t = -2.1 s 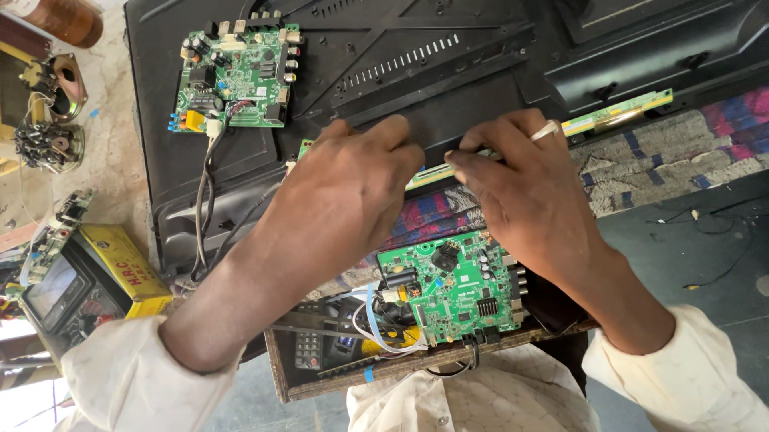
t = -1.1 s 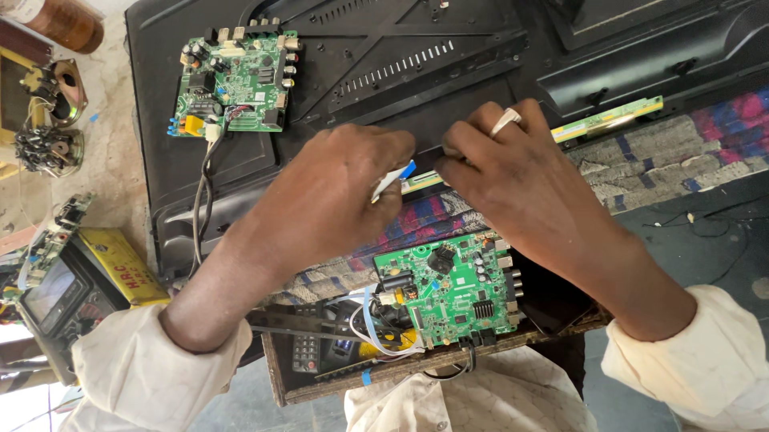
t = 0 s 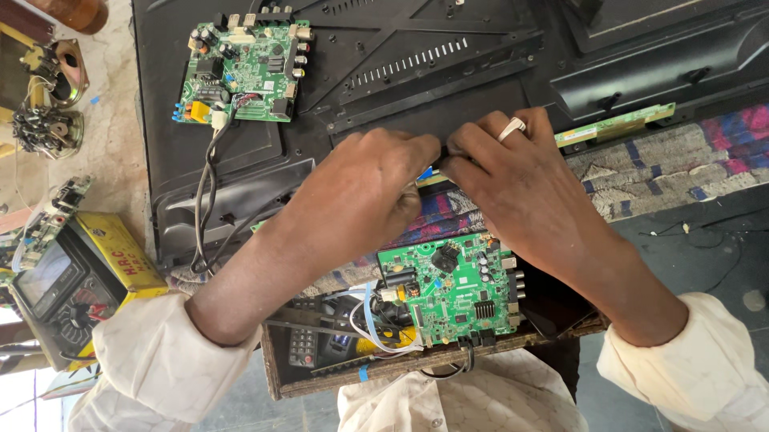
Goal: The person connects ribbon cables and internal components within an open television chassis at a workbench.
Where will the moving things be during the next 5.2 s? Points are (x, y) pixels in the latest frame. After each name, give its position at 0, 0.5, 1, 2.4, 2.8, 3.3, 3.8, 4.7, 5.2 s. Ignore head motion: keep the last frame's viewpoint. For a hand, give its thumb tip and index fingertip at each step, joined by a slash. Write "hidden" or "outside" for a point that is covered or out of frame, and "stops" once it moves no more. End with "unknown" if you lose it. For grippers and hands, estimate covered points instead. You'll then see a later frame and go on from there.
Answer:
small green circuit board with white ribbon cable: (418, 179) (410, 179) (411, 185) (406, 174) (410, 191) (399, 203) (371, 189) (376, 174) (373, 178)
left hand: (412, 198)/(424, 163) (411, 191)/(421, 158) (413, 203)/(421, 164) (396, 191)/(425, 169) (399, 182)/(443, 165) (413, 194)/(429, 194) (371, 248)/(355, 133) (367, 212)/(379, 154) (359, 214)/(379, 177)
right hand: (482, 201)/(451, 165) (448, 192)/(453, 171) (438, 183)/(445, 171) (440, 183)/(445, 163) (441, 213)/(430, 133) (431, 212)/(410, 174) (441, 183)/(440, 161) (441, 181)/(434, 172) (438, 177)/(429, 177)

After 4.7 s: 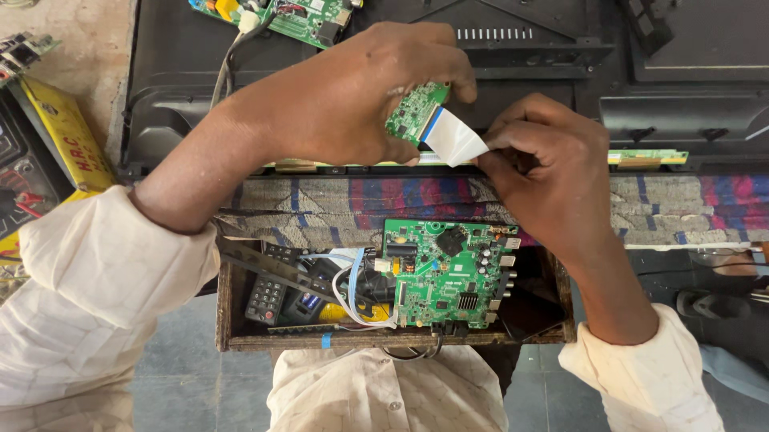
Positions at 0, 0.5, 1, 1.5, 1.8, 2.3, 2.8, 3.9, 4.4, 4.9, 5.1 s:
small green circuit board with white ribbon cable: (433, 124) (426, 127) (452, 112) (460, 100) (462, 106) (456, 105) (457, 106) (460, 112) stops
left hand: (416, 160)/(466, 100) (403, 160)/(446, 126) (442, 165)/(465, 88) (454, 133)/(482, 91) (463, 140)/(492, 97) (457, 136)/(492, 97) (454, 137)/(488, 101) (454, 146)/(489, 114) stops
right hand: (482, 153)/(483, 142) (482, 148)/(478, 145) (484, 144)/(488, 137) stops

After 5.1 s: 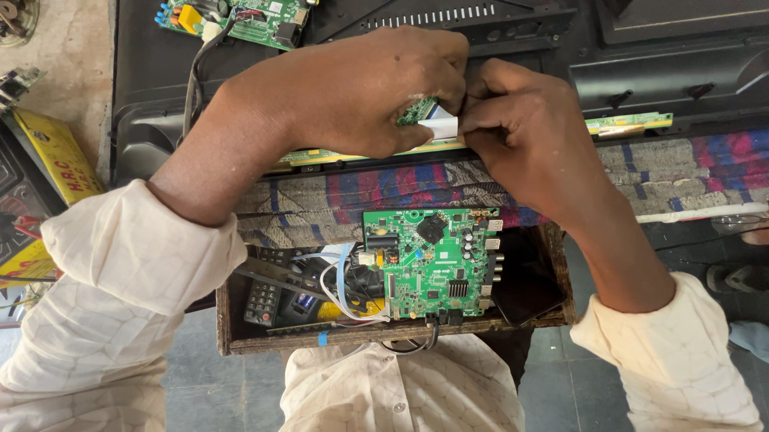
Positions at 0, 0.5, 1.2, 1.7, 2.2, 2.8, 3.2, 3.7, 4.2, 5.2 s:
left hand: (425, 144)/(453, 114) (424, 144)/(455, 113) (426, 146)/(459, 115) (428, 145)/(461, 113) (422, 143)/(456, 117) (419, 139)/(458, 110) (420, 140)/(459, 116) (422, 143)/(458, 116) (421, 141)/(458, 115) (418, 137)/(458, 95)
right hand: (466, 136)/(457, 124) (468, 139)/(456, 131) (469, 147)/(474, 138) (462, 146)/(467, 138) stops

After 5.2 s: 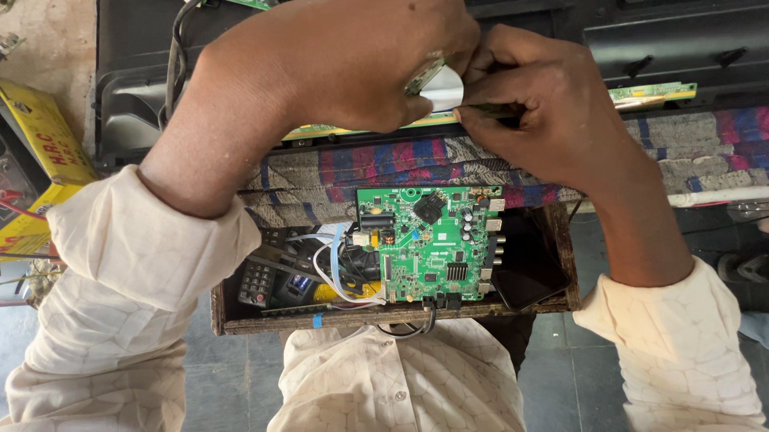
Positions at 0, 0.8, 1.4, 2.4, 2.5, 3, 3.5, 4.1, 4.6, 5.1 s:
left hand: (418, 109)/(462, 62) (419, 114)/(463, 65) (417, 99)/(443, 59) (416, 116)/(456, 77) (418, 111)/(455, 77) (422, 111)/(449, 78) (425, 108)/(454, 76) (423, 109)/(463, 75) (426, 110)/(469, 72) (431, 112)/(470, 71)

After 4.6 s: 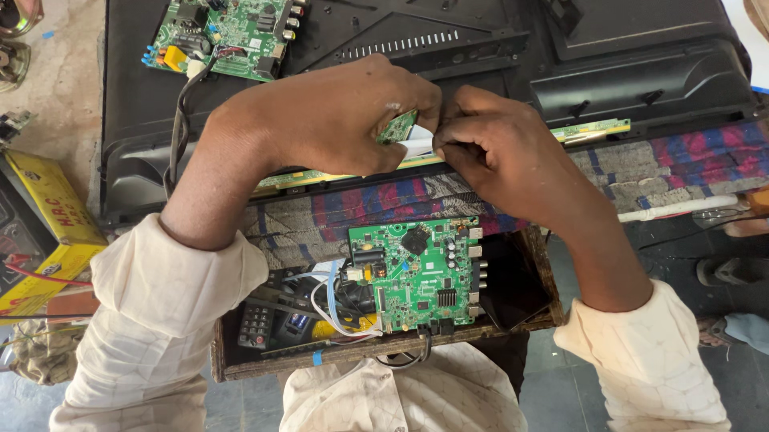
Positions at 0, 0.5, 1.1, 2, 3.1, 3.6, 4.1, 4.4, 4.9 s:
left hand: (399, 159)/(433, 127) (404, 160)/(434, 126) (402, 158)/(435, 125) (404, 152)/(438, 122) (405, 155)/(432, 132) (408, 161)/(430, 133) (414, 159)/(434, 122) (415, 157)/(435, 121) (410, 148)/(428, 123)
right hand: (441, 156)/(438, 148) (442, 155)/(441, 146) (441, 153)/(441, 146) (443, 156)/(442, 143) (482, 160)/(464, 153) (485, 155)/(471, 136) (482, 154)/(473, 136) (480, 151)/(475, 137) (469, 165)/(453, 148)

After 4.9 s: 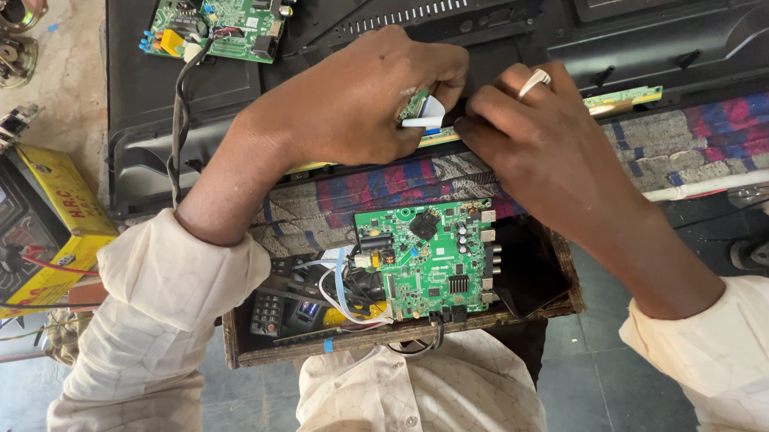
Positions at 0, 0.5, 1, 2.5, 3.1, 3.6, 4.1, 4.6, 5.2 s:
small green circuit board with white ribbon cable: (422, 110) (427, 119) (424, 122) (422, 120) (424, 118) (433, 120) (431, 123) (430, 123) (437, 125)
left hand: (415, 130)/(434, 102) (421, 145)/(442, 108) (412, 133)/(439, 114) (421, 138)/(441, 103) (424, 136)/(448, 104) (425, 133)/(452, 98) (426, 140)/(455, 104) (425, 141)/(450, 104) (430, 125)/(453, 100)
right hand: (481, 146)/(464, 129) (496, 140)/(459, 107) (490, 136)/(458, 119) (484, 132)/(458, 113) (492, 133)/(454, 101) (498, 130)/(467, 111) stops

